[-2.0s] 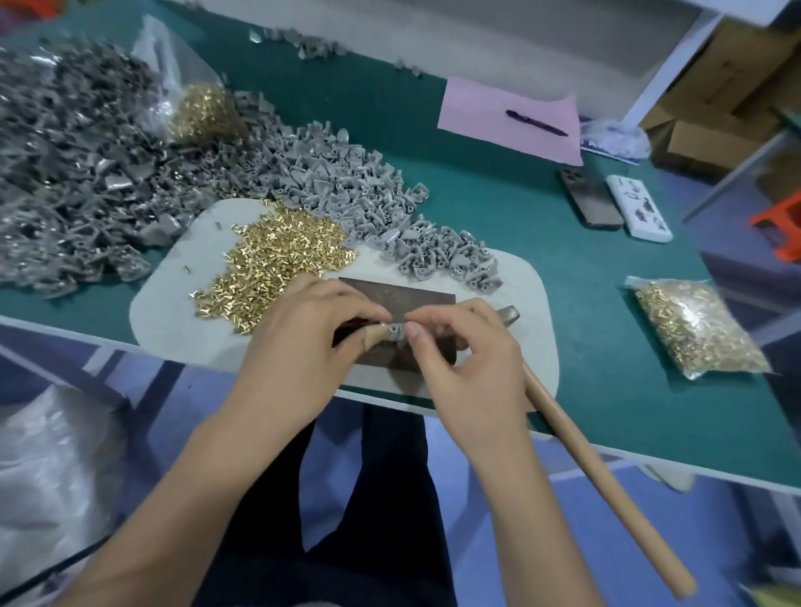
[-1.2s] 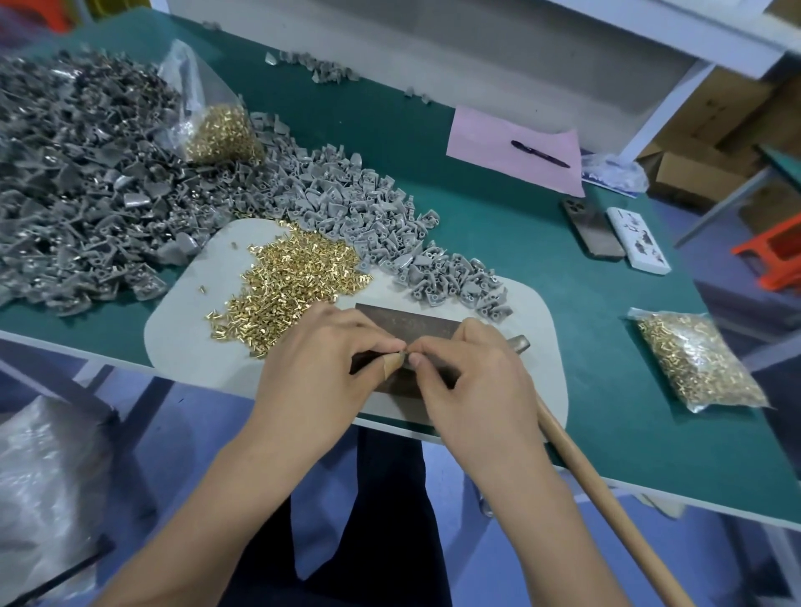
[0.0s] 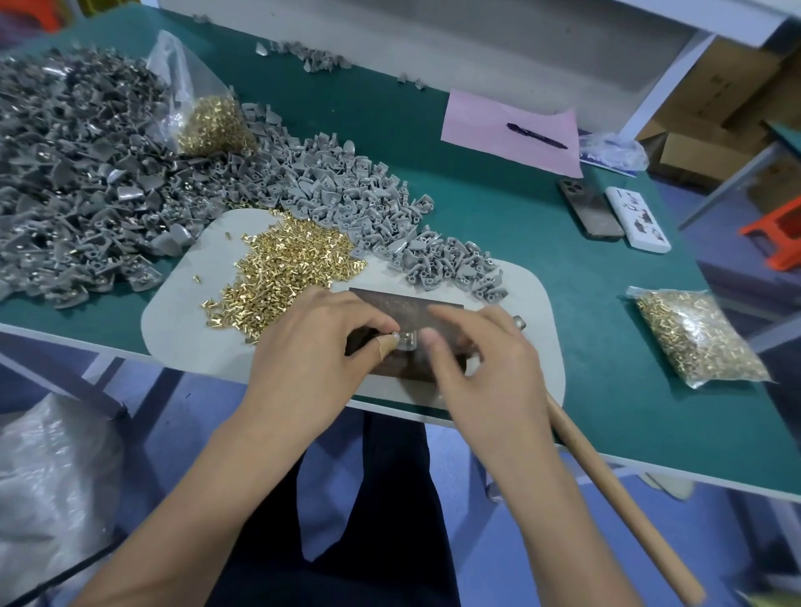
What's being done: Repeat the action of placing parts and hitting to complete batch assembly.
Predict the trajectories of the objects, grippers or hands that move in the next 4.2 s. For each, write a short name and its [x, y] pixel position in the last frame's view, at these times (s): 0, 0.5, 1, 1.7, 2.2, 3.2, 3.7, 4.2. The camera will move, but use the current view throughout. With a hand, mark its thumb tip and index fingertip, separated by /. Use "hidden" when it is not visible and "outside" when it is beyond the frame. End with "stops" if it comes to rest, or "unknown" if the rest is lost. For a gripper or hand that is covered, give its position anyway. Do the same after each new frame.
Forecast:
wooden-handled hammer: [593, 463] [606, 447] [560, 396] [538, 394] [533, 410] [586, 453] [602, 474] [602, 474]
small grey plastic clip: [405, 340] [418, 339] [418, 340] [417, 341] [414, 342] [416, 336] [291, 322] [147, 308]
left hand: [396, 335]/[394, 328] [408, 332]/[407, 328] [410, 331]/[407, 326] [414, 330]/[408, 321] [409, 330]/[405, 322] [406, 330]/[404, 329] [288, 332]/[286, 319] [136, 322]/[128, 319]
right hand: [432, 330]/[427, 312] [549, 350]/[547, 358] [506, 330]/[486, 307] [485, 333]/[468, 321] [482, 344]/[464, 323] [518, 350]/[516, 339] [306, 321]/[306, 320] [189, 269]/[189, 275]

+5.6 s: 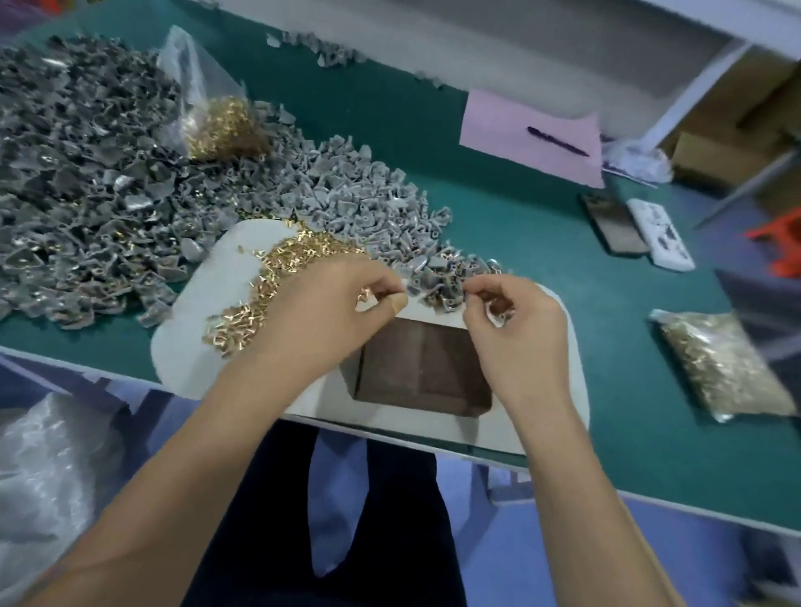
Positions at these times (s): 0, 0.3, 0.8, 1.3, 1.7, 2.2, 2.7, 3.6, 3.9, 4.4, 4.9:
small grey plastic clip: hidden hidden [450, 300] [426, 358] [430, 366] [421, 369] [422, 369] [420, 367] [423, 369] [421, 368] [430, 371]
left hand: [402, 294]/[402, 295] [444, 285]/[440, 275] [448, 304]/[444, 298] [423, 336]/[413, 341] [421, 361]/[423, 355] [426, 361]/[425, 353] [422, 361]/[424, 353] [416, 363]/[418, 355] [420, 365]/[421, 355] [414, 364]/[420, 354] [425, 365]/[423, 358]
right hand: [475, 301]/[461, 286] [504, 307]/[495, 296] [505, 310]/[502, 310] [472, 358]/[469, 360] [449, 355]/[442, 366] [426, 359]/[418, 370] [429, 363]/[418, 358] [432, 360]/[432, 371] [435, 362]/[426, 371] [432, 356]/[428, 369] [491, 344]/[501, 327]

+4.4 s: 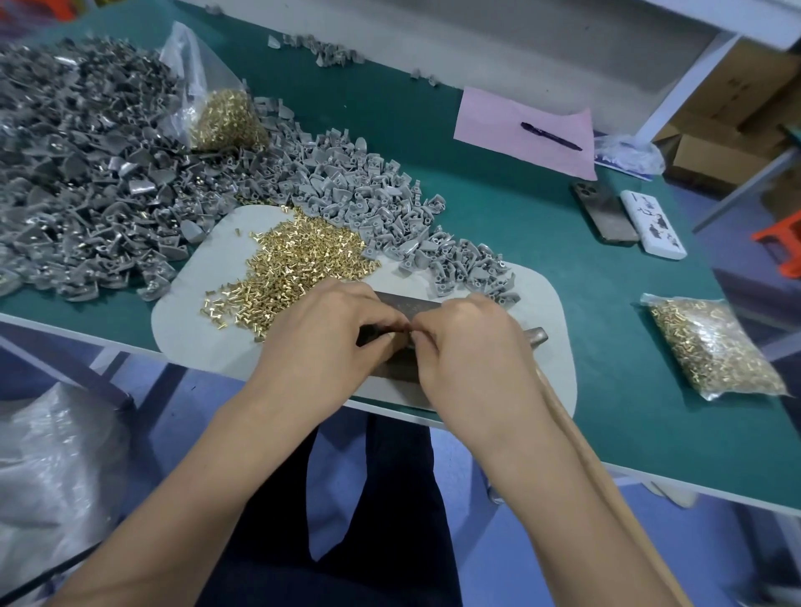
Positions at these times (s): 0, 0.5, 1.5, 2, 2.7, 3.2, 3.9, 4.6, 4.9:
wooden-handled hammer: [596, 473] [596, 473] [586, 412] [578, 406] [579, 422] [598, 457] [543, 386] stops
small grey plastic clip: [409, 338] [418, 340] [438, 342] [438, 342] [432, 344] [431, 337] [182, 303] [145, 287] [149, 288]
left hand: [403, 335]/[409, 325] [413, 334]/[411, 328] [429, 335]/[424, 330] [427, 333]/[424, 330] [428, 334]/[426, 326] [412, 341]/[414, 337] [180, 309]/[174, 306] [132, 292]/[130, 294] [137, 308]/[146, 296]
right hand: [420, 325]/[417, 339] [477, 314]/[486, 298] [511, 319]/[501, 293] [521, 318]/[506, 289] [482, 342]/[481, 308] [526, 347]/[515, 324] [193, 289]/[196, 297] [203, 281]/[194, 292] [207, 289]/[202, 300]

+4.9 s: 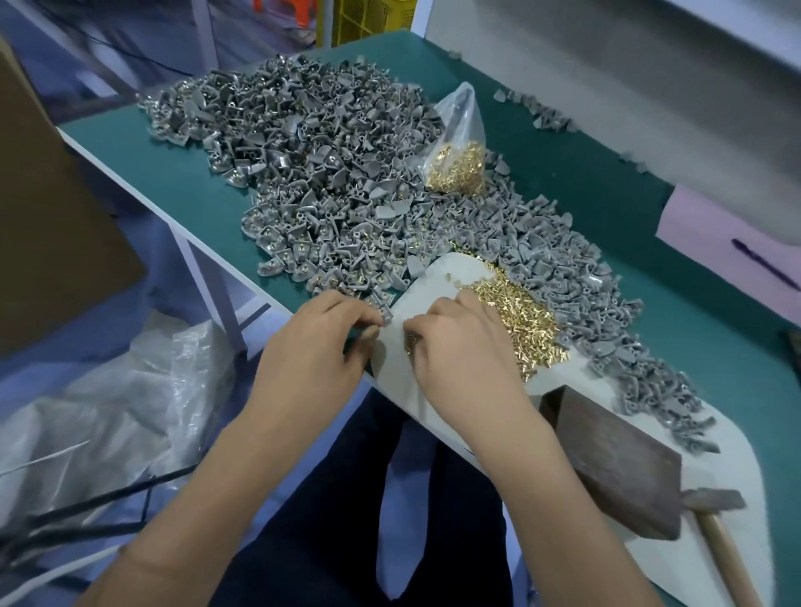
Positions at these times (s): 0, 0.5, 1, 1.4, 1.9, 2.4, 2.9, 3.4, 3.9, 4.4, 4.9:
small grey plastic clip: hidden hidden hidden hidden hidden hidden hidden [627, 484] [611, 467] stops
left hand: [368, 329]/[378, 321] [378, 347]/[386, 342] [393, 355]/[401, 357] [400, 362]/[408, 362] [501, 374]/[508, 378] [667, 402]/[648, 388] [653, 411]/[660, 400] [639, 468]/[627, 475] [595, 460]/[607, 452] [592, 459]/[606, 458] [585, 457]/[603, 456]
right hand: [425, 332]/[409, 335] [417, 331]/[414, 333] [446, 342]/[436, 336] [425, 359]/[427, 358] [578, 367]/[577, 360] [739, 465]/[755, 447] [730, 492]/[728, 468] [699, 509]/[718, 512] [653, 477]/[647, 458] [617, 459]/[613, 459] [614, 456]/[609, 460]

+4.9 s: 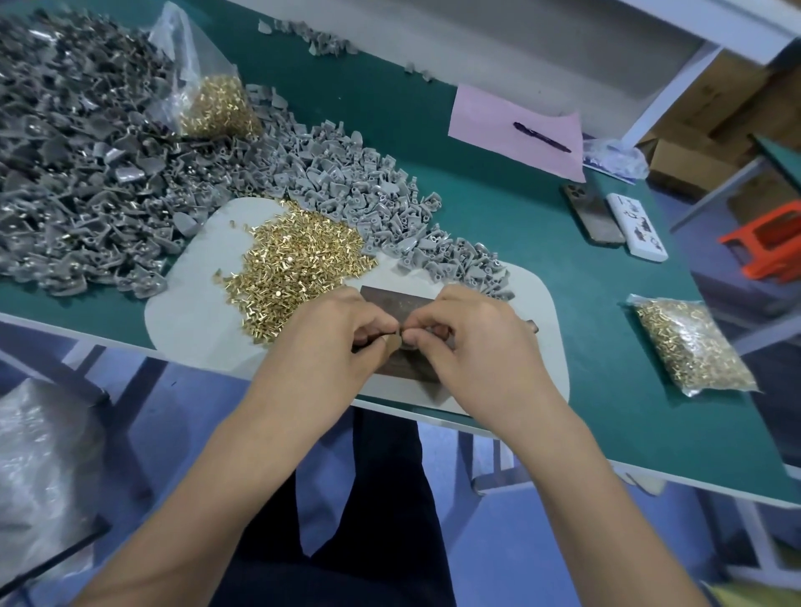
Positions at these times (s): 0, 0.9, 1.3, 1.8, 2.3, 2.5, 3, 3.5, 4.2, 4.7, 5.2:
wooden-handled hammer: [532, 328] [532, 328] [532, 328] [598, 443] [617, 413] [624, 408] [607, 419] [609, 408] [600, 422] [605, 446] [613, 452]
small grey plastic clip: [404, 340] [402, 339] [426, 346] [454, 340] [449, 337] [449, 336] [447, 337] [449, 336] [447, 340] [445, 338] [280, 311]
left hand: [387, 341]/[400, 333] [398, 339]/[403, 332] [415, 342]/[417, 335] [443, 330]/[442, 324] [441, 326]/[437, 323] [442, 327]/[440, 321] [443, 327]/[439, 317] [441, 326]/[439, 320] [444, 324]/[440, 315] [440, 326]/[439, 319] [273, 316]/[273, 309]
right hand: [408, 329]/[404, 335] [409, 333]/[400, 329] [448, 335]/[450, 319] [533, 356]/[539, 356] [532, 335]/[522, 326] [536, 316]/[521, 297] [508, 325]/[499, 306] [506, 320]/[499, 299] [501, 335]/[494, 315] [532, 349]/[515, 322] [292, 302]/[291, 301]

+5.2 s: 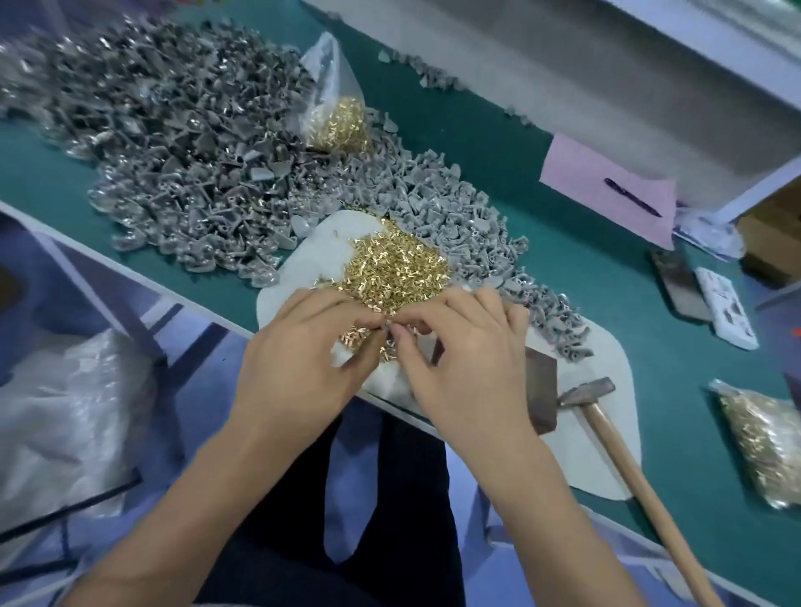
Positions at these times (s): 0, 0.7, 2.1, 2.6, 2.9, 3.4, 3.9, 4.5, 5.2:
wooden-handled hammer: [638, 486] [638, 486] [638, 486] [638, 486] [638, 486] [638, 486] [638, 486] [670, 530] [731, 503]
small grey plastic clip: [387, 328] [275, 277] hidden hidden hidden hidden hidden hidden hidden
small grey plastic clip: hidden hidden hidden [509, 382] [502, 376] [498, 374] [499, 374] [549, 395] [547, 395]
left hand: [381, 332]/[380, 325] [269, 291]/[257, 275] [514, 287]/[509, 284] [521, 365]/[487, 364] [486, 372]/[500, 356] [492, 375]/[496, 372] [495, 374]/[499, 371] [544, 386]/[537, 383] [546, 387]/[539, 376]
right hand: [400, 323]/[399, 321] [315, 301]/[318, 308] [538, 340]/[540, 323] [555, 370]/[559, 364] [539, 374]/[535, 367] [509, 360]/[499, 360] [504, 366]/[496, 360] [602, 430]/[617, 417] [682, 409]/[651, 408]

